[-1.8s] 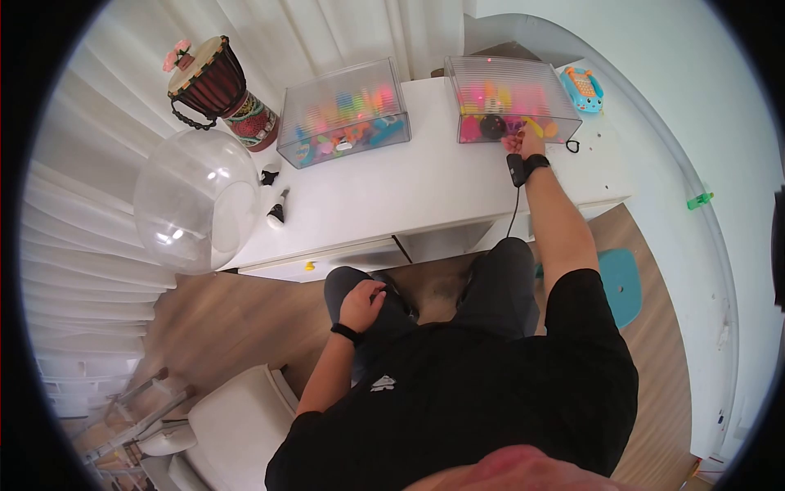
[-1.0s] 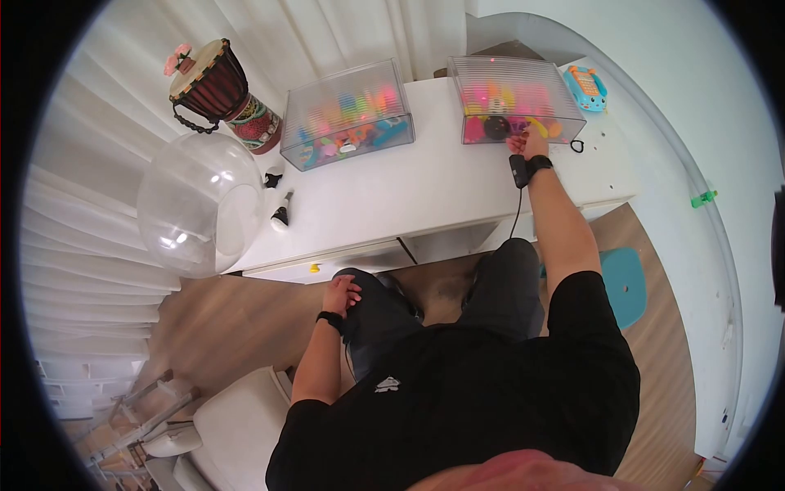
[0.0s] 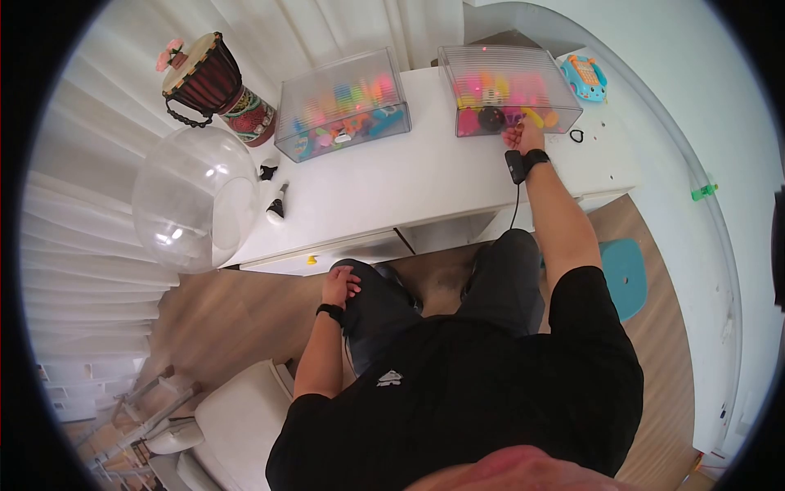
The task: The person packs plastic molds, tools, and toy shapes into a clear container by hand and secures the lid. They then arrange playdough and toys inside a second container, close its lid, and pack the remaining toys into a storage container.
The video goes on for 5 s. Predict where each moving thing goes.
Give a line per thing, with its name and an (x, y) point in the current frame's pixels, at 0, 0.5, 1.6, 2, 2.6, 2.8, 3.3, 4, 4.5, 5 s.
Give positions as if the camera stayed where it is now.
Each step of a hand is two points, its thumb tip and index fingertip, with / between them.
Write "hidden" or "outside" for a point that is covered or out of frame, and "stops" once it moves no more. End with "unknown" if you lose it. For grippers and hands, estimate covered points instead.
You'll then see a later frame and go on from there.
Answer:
clear drawer of colorful plastic molds: (343, 114) (343, 114) (343, 114) (343, 114) (349, 117) (348, 118) (352, 125) (355, 153) (361, 169) (366, 172)
clear ribbed drawer housing: (341, 101) (341, 101) (341, 101) (341, 101) (341, 101) (341, 101) (341, 101) (347, 120) (353, 129) (360, 134)
round pink plastic mold: hidden hidden hidden hidden hidden hidden hidden (327, 151) (330, 166) (335, 172)
blue star-shaped cutter: hidden hidden hidden hidden hidden hidden hidden (305, 158) (308, 173) (313, 179)
left hand: (348, 266)/(352, 268) (347, 268)/(351, 269) (337, 147)/(337, 147) (344, 134)/(348, 136) (346, 132)/(351, 136) (346, 134)/(353, 138) (347, 139)/(355, 142) (351, 172)/(356, 174) (357, 192)/(363, 193) (362, 203)/(367, 205)
right hand: (523, 114)/(517, 123) (517, 114)/(513, 124) (512, 238)/(511, 240) (517, 235)/(515, 236) (518, 232)/(514, 235) (517, 233)/(515, 235) (517, 232)/(515, 234) (514, 232)/(512, 234) (512, 233)/(511, 235) (546, 155)/(540, 161)

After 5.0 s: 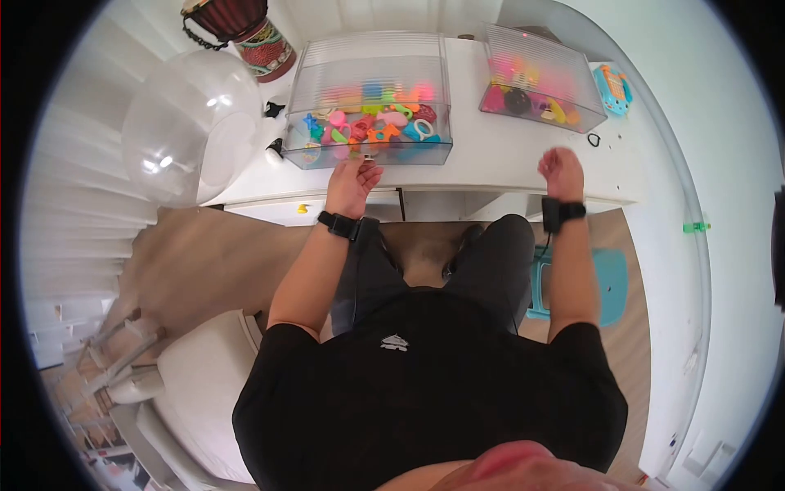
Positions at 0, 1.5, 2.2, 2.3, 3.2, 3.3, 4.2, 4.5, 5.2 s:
right hand: (560, 148)/(553, 152) (550, 96)/(541, 101) (560, 96)/(552, 101) (560, 96)/(553, 100) (479, 136)/(477, 142) (461, 145)/(461, 151) (429, 105)/(439, 88) (427, 107)/(443, 94) (426, 110)/(443, 96)

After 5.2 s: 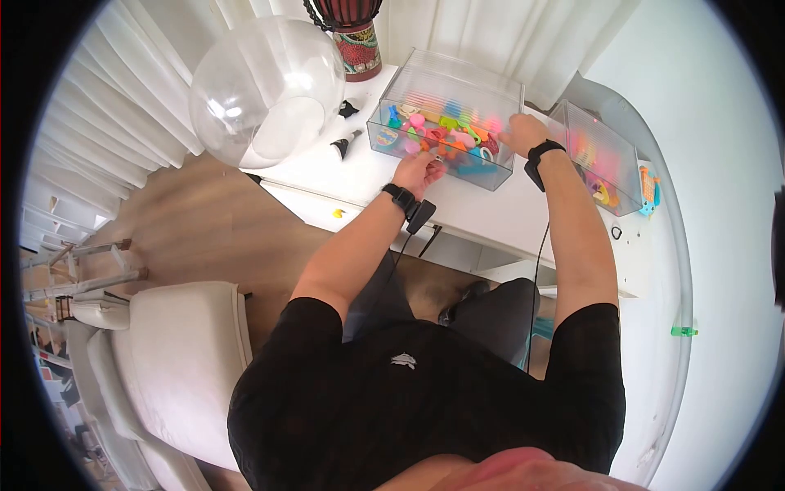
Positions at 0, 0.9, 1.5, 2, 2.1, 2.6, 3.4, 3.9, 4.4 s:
clear ribbed drawer housing: (451, 99) (452, 101) (459, 76) (463, 57) (464, 54) stops
left hand: (433, 150)/(435, 153) (434, 157)/(436, 156) (435, 152)/(435, 154) (431, 157)/(427, 158) (432, 156)/(429, 158) (433, 155)/(430, 158) (378, 114)/(365, 106) (377, 119)/(377, 121) (382, 120)/(378, 121)
right hand: (499, 136)/(515, 131) (497, 137)/(511, 132) (500, 111)/(515, 108) (499, 94)/(514, 95) (501, 92)/(515, 93) (523, 105)/(533, 99) (507, 142)/(511, 150) (508, 142)/(507, 153) (509, 145)/(507, 155)

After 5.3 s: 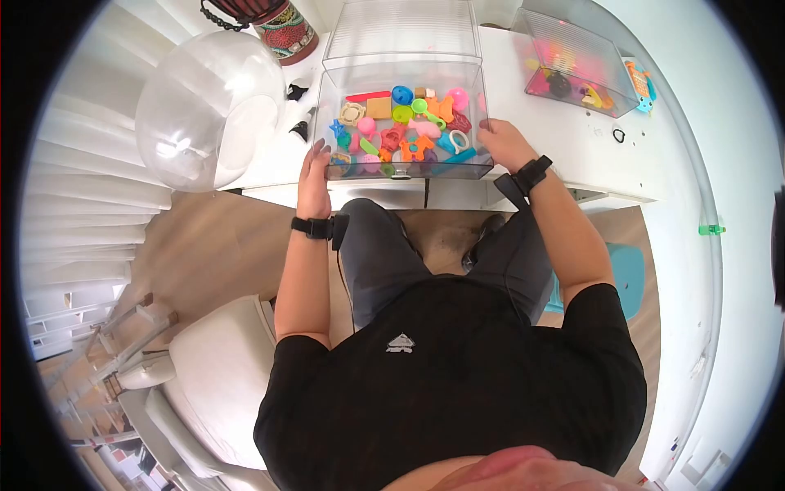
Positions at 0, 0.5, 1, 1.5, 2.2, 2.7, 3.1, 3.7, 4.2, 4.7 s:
clear drawer of colorful plastic molds: (400, 123) (465, 130) (533, 124) stops
clear ribbed drawer housing: (402, 37) (402, 37) (402, 37) (402, 37) (402, 37) (402, 37) (402, 37) (388, 41) (385, 60) (384, 91)
round pink plastic mold: (365, 125) (427, 129) (497, 123) stops
blue star-shaped cutter: (337, 128) (396, 127) (473, 126) (478, 122) stops
left hand: (322, 152)/(322, 140) (393, 157)/(388, 139) (488, 150)/(470, 126) (493, 141)/(472, 122) (494, 145)/(471, 126) (490, 151)/(473, 126) (441, 100)/(426, 83) (380, 49)/(388, 51) (373, 71)/(379, 70) (370, 118)/(374, 116)
right hand: (478, 131)/(478, 137) (547, 145)/(542, 137) (603, 148)/(599, 142) (601, 142)/(597, 136) (602, 137)/(598, 135) (606, 140)/(604, 135) (593, 150)/(597, 143) (506, 160)/(515, 149) stops

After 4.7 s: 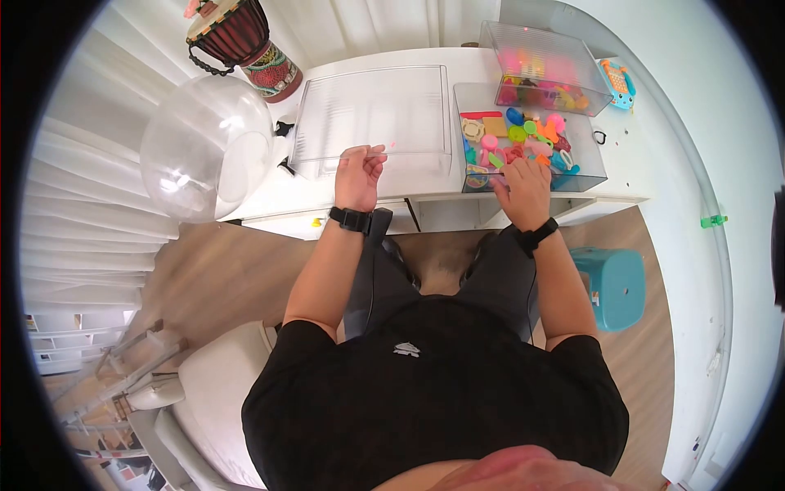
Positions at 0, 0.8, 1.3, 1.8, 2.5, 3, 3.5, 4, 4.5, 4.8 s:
round pink plastic mold: (489, 142) (489, 142) (489, 142) (489, 142) (489, 142) (483, 133) (475, 123) (465, 110) (401, 91) (321, 89)
left hand: (361, 149)/(365, 146) (364, 160)/(369, 158) (366, 162)/(372, 161) (392, 174)/(398, 181) (429, 124)/(422, 121) (432, 106)/(433, 110) (429, 106)/(432, 109) (463, 113)/(464, 118) (410, 93)/(405, 86) (326, 88)/(318, 85)
right hand: (495, 180)/(505, 174) (492, 177)/(500, 170) (490, 176)/(498, 169) (506, 167)/(510, 153) (477, 125)/(487, 124) (480, 136)/(491, 132) (491, 147)/(499, 138) (460, 117)/(459, 112) (472, 140)/(476, 128) (475, 162)/(481, 155)

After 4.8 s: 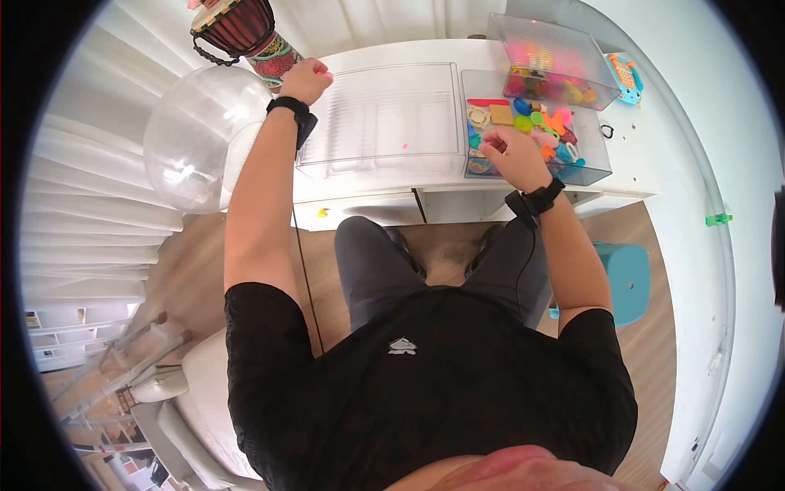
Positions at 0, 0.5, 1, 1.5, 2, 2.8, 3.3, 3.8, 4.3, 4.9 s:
blue star-shaped cutter: hidden hidden hidden hidden hidden (485, 105) (461, 128) (374, 94) (315, 103) (320, 102)
left hand: (331, 75)/(323, 73) (324, 87)/(317, 80) (349, 81)/(338, 75) (448, 128)/(442, 124) (445, 129)/(441, 128) (451, 132)/(445, 118) (464, 145)/(471, 115) (379, 105)/(375, 88) (314, 112)/(310, 97) (323, 110)/(312, 96)
right hand: (482, 148)/(488, 142) (479, 149)/(486, 145) (489, 135)/(488, 131) (480, 103)/(483, 103) (475, 134)/(478, 128) (486, 104)/(485, 101) (469, 130)/(461, 119) (495, 128)/(495, 123) (489, 137)/(489, 133) (490, 133)/(490, 131)

